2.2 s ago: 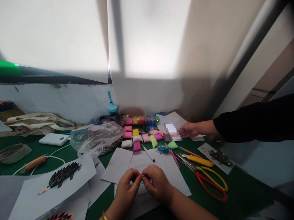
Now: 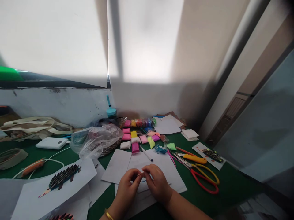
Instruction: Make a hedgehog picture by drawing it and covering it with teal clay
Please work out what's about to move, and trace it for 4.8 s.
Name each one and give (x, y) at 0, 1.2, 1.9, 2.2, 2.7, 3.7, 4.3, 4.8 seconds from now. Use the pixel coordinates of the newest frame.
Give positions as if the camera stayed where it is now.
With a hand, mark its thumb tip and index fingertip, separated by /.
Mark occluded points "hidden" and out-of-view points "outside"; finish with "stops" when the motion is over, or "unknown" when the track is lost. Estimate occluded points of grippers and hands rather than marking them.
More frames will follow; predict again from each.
left hand: (143, 174)/(142, 176) (142, 175)/(143, 171) (142, 176)/(143, 178) (142, 176)/(141, 169) (141, 174)/(139, 169) (138, 172)/(140, 169) (142, 176)/(140, 182) (143, 179)/(144, 180)
right hand: (146, 174)/(142, 172) (146, 176)/(145, 179) (145, 177)/(145, 180) (148, 173)/(147, 177) (145, 175)/(146, 179) (145, 175)/(145, 180) (140, 185)/(138, 172) (139, 184)/(137, 178)

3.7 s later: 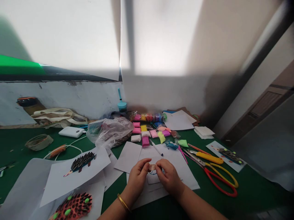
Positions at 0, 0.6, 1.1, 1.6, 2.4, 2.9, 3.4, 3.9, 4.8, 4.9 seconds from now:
left hand: (149, 164)/(151, 161) (154, 168)/(151, 173) (155, 171)/(155, 172) stops
right hand: (157, 167)/(156, 172) (152, 176)/(150, 164) (151, 175)/(148, 169) (150, 177)/(148, 170) (150, 177)/(148, 170) stops

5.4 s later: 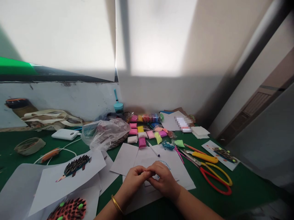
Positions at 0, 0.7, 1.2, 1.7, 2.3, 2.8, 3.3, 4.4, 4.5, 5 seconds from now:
left hand: (153, 172)/(151, 176) (151, 170)/(150, 174) (151, 172)/(149, 177) (150, 169)/(149, 175) (150, 167)/(147, 172) (150, 169)/(149, 165) (150, 168)/(148, 170) stops
right hand: (147, 176)/(146, 173) (168, 152)/(164, 146) (147, 178)/(145, 171) (149, 172)/(148, 172) (152, 171)/(152, 171) stops

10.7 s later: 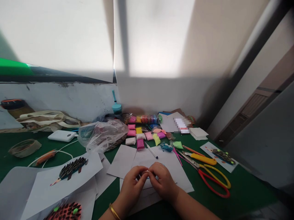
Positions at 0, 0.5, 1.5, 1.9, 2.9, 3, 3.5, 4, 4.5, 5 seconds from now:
small piece of peach clay: (147, 171) (147, 171) (147, 172) (147, 173) (156, 163) (154, 164) (149, 166) (152, 167) (148, 179) (147, 177)
left hand: (147, 173)/(148, 170) (146, 172)/(147, 168) (147, 172)/(147, 174) (147, 173)/(147, 175) (150, 180)/(153, 179) (151, 188)/(155, 185) (144, 192)/(149, 177) (145, 191)/(149, 171) (143, 181)/(145, 180) (144, 179)/(145, 180)
right hand: (149, 173)/(149, 178) (150, 173)/(150, 178) (150, 174)/(150, 177) (149, 174)/(150, 178) (160, 162)/(159, 164) (158, 163)/(158, 165) (153, 163)/(151, 163) (154, 164)/(152, 163) (151, 175)/(150, 176) (151, 176)/(148, 175)

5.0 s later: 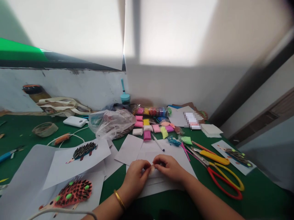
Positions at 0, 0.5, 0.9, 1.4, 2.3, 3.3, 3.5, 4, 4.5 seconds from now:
left hand: (149, 168)/(150, 170) (150, 168)/(151, 167) (151, 169)/(152, 167) (149, 176)/(150, 169) (152, 175)/(158, 169) stops
right hand: (157, 166)/(154, 166) (155, 168)/(154, 169) (157, 166)/(155, 167) (159, 165)/(156, 167) (162, 164)/(160, 163) (161, 164)/(157, 166) (160, 163)/(158, 164) stops

